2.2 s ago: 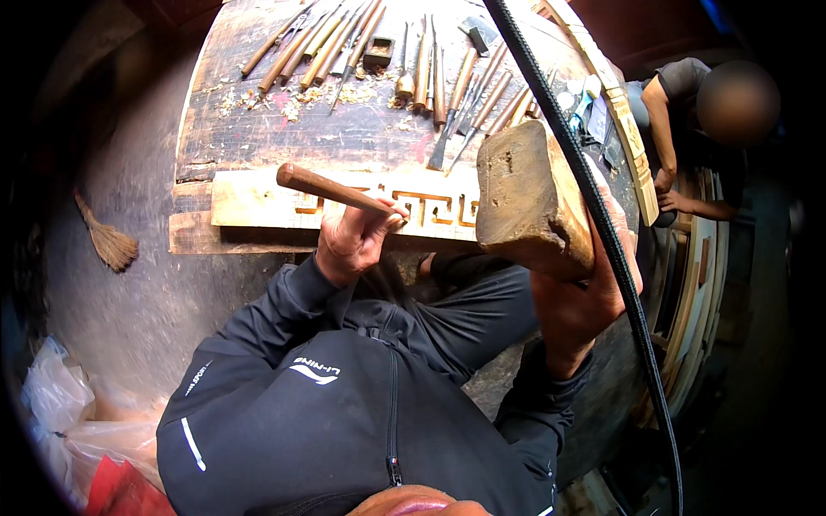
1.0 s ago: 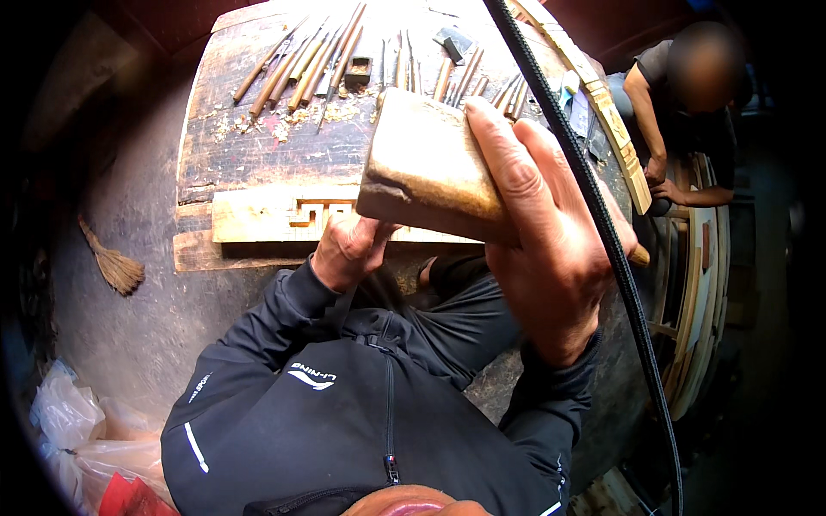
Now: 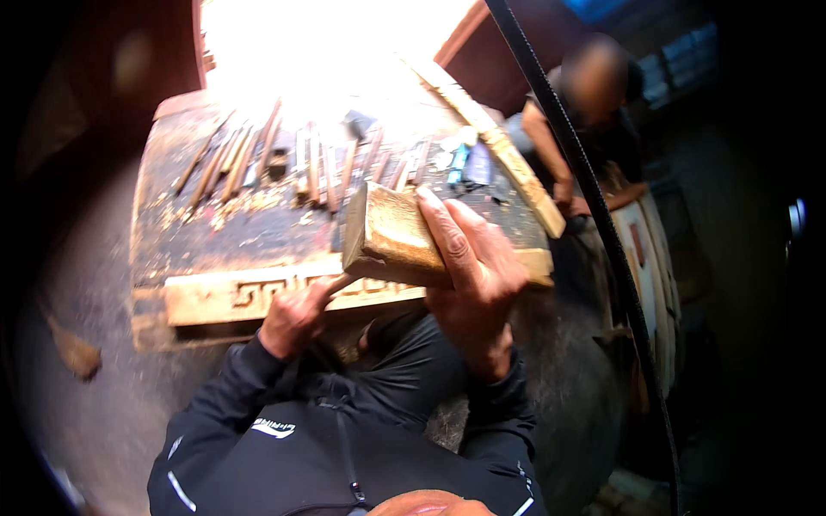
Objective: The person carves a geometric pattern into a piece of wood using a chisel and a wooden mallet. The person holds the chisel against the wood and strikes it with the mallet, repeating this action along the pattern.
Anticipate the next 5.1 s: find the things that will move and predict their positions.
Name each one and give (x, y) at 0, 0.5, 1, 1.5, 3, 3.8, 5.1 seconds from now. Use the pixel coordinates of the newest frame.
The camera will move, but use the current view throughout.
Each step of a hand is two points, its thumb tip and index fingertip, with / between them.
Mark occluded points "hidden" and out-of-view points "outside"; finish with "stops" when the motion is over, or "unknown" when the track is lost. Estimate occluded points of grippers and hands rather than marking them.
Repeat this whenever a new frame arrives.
long chisel with brown wooden handle: (336, 285) (275, 282) (249, 288) (263, 283) (357, 284) (242, 303) (358, 359)
wooden mallet: (416, 240) (465, 259) (469, 305) (467, 302) (419, 229) (455, 290) (433, 272)
left hand: (327, 298)/(331, 285) (318, 295)/(309, 285) (313, 303)/(300, 287) (322, 301)/(309, 289) (340, 296)/(340, 282) (290, 303)/(284, 293) (341, 325)/(336, 309)
right hand: (441, 248)/(443, 199) (461, 267)/(482, 233) (464, 307)/(484, 286) (462, 304)/(483, 283) (430, 235)/(454, 181) (462, 292)/(460, 260) (391, 323)/(416, 282)

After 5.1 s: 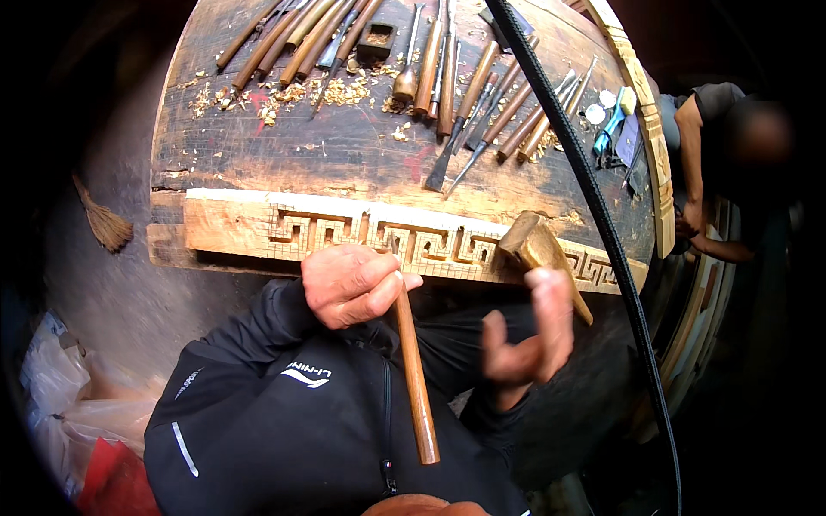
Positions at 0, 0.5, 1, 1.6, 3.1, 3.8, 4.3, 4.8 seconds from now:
long chisel with brown wooden handle: (410, 351) (421, 346) (412, 339) (413, 336) (418, 337) (420, 327) (432, 318) (427, 287)
left hand: (403, 290)/(402, 281) (400, 299)/(414, 276) (403, 295)/(409, 268) (402, 295)/(409, 268) (404, 293)/(409, 268) (397, 287)/(410, 256) stops
right hand: (468, 320)/(522, 283) (404, 450)/(415, 387) (401, 447)/(408, 383) (398, 434)/(405, 375) (421, 421)/(402, 372) (412, 373)/(396, 347) (432, 305)/(400, 309) (405, 243)/(395, 280)

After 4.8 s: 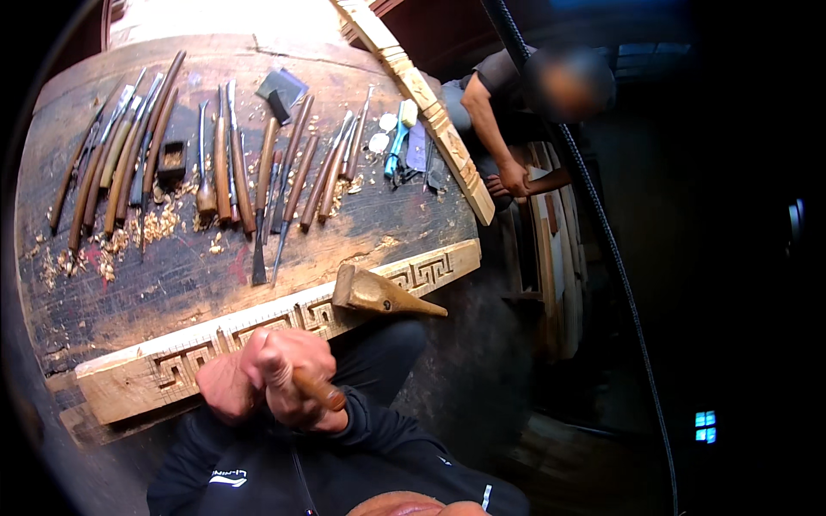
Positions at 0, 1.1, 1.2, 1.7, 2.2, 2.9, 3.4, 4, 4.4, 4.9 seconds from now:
long chisel with brown wooden handle: (292, 372) (318, 409) (317, 408) (327, 384) (351, 425) (437, 297) (444, 284) (444, 300) (463, 311) (457, 300)
wooden mallet: (378, 294) (378, 294) (378, 294) (378, 294) (378, 294) (378, 294) (402, 299) (392, 284) (389, 245) (392, 240)
left hand: (270, 370)/(263, 345) (279, 378)/(275, 355) (279, 378)/(274, 355) (274, 366)/(268, 340) (266, 365)/(271, 357) (290, 332)/(288, 324) (341, 310)/(366, 275) (331, 292)/(344, 261) (313, 265)/(338, 227) (319, 255)/(340, 219)
right hand: (257, 361)/(266, 382) (346, 452)/(311, 429) (344, 454)/(310, 428) (326, 386)/(310, 392) (336, 447)/(330, 421) (456, 253)/(432, 268) (461, 246)/(439, 262) (465, 260)/(442, 272) (486, 277)/(459, 282) (481, 266)/(453, 269)

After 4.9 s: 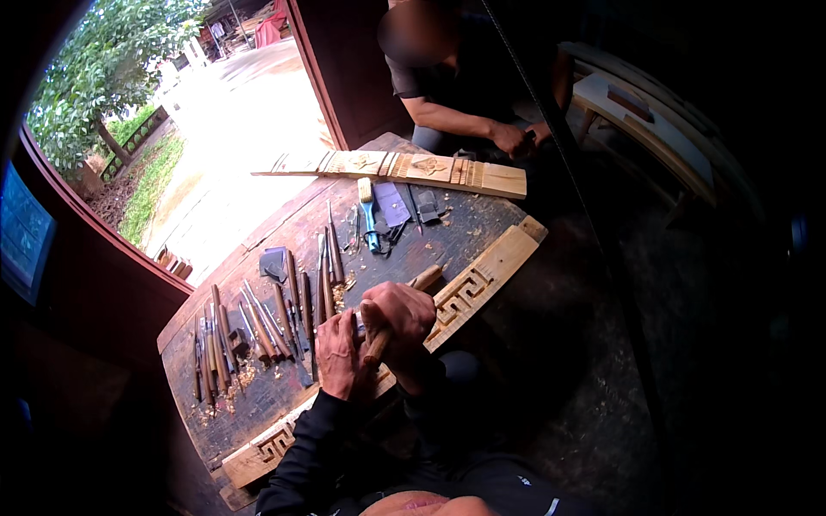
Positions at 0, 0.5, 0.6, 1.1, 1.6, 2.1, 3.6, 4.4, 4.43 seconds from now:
long chisel with brown wooden handle: (383, 335) (380, 332) (381, 330) (383, 326) (383, 324) (383, 323) (260, 342) (249, 341) (250, 341)
wooden mallet: (400, 298) (397, 297) (397, 298) (399, 296) (398, 296) (397, 297) (372, 316) stops
left hand: (362, 344)/(351, 311) (364, 345)/(350, 312) (365, 345)/(350, 312) (366, 343)/(350, 311) (365, 344)/(349, 312) (365, 343)/(350, 312) (333, 417)/(312, 406) stops
right hand: (360, 297)/(374, 308) (353, 299)/(374, 309) (353, 299)/(375, 309) (361, 289)/(366, 299) (361, 289)/(365, 299) (360, 288)/(364, 298) (255, 347)/(248, 337) (244, 347)/(239, 344) (245, 348)/(240, 344)

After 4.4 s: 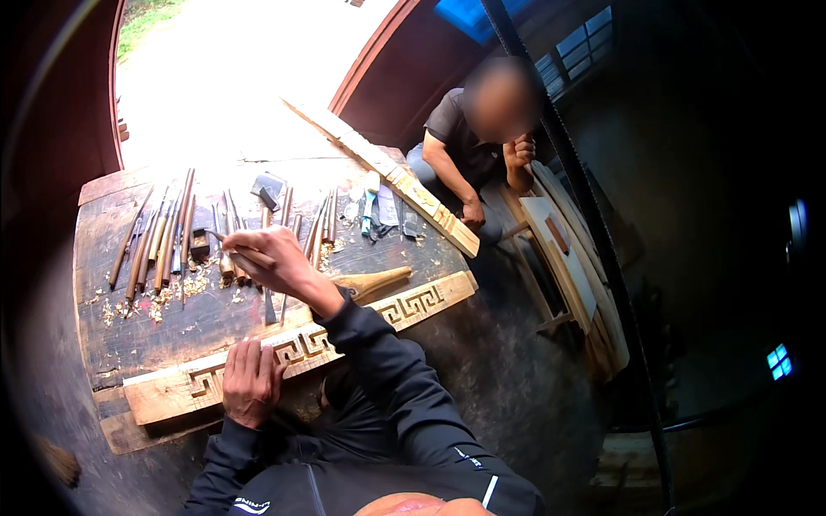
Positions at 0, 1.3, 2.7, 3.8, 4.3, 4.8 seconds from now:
long chisel with brown wooden handle: (243, 250) (365, 288) (354, 294) (360, 276) (353, 281) (362, 290)
wooden plank with carved geometric pattern: (306, 344) (306, 344) (306, 344) (302, 333) (296, 321) (302, 341)
left hand: (279, 366)/(264, 347) (269, 367)/(260, 346) (270, 368)/(258, 347) (297, 370)/(289, 326) (274, 357)/(270, 316) (272, 353)/(282, 340)
right hand: (233, 254)/(227, 247) (384, 272)/(363, 283) (366, 279)/(345, 290) (375, 266)/(344, 262) (365, 268)/(333, 269) (366, 278)/(338, 279)

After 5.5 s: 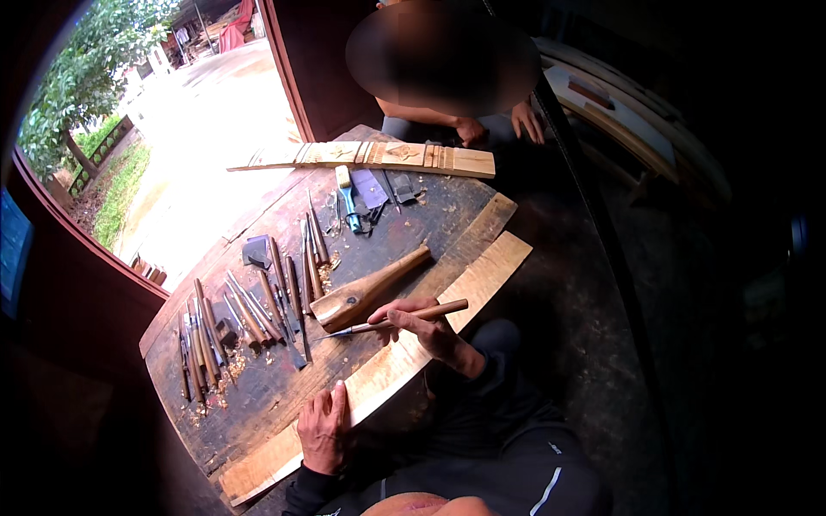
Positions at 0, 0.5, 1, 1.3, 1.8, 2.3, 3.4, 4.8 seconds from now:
long chisel with brown wooden handle: (398, 320) (376, 317) (350, 317) (565, 265) (445, 330) (413, 311) (352, 333) (244, 307)
wooden plank with carved geometric pattern: (387, 369) (376, 366) (372, 367) (368, 366) (366, 368) (365, 356) (372, 352) (304, 413)
left hand: (343, 411)/(342, 384) (336, 407)/(343, 383) (336, 402)/(343, 383) (342, 402)/(348, 378) (343, 420)/(345, 386) (331, 415)/(328, 376) (348, 405)/(329, 368) (341, 441)/(323, 440)
right hand: (387, 311)/(371, 321) (384, 298)/(355, 313) (346, 296)/(313, 227) (619, 289)/(607, 242) (468, 318)/(442, 306) (422, 288)/(395, 290) (344, 315)/(333, 333) (228, 317)/(234, 312)

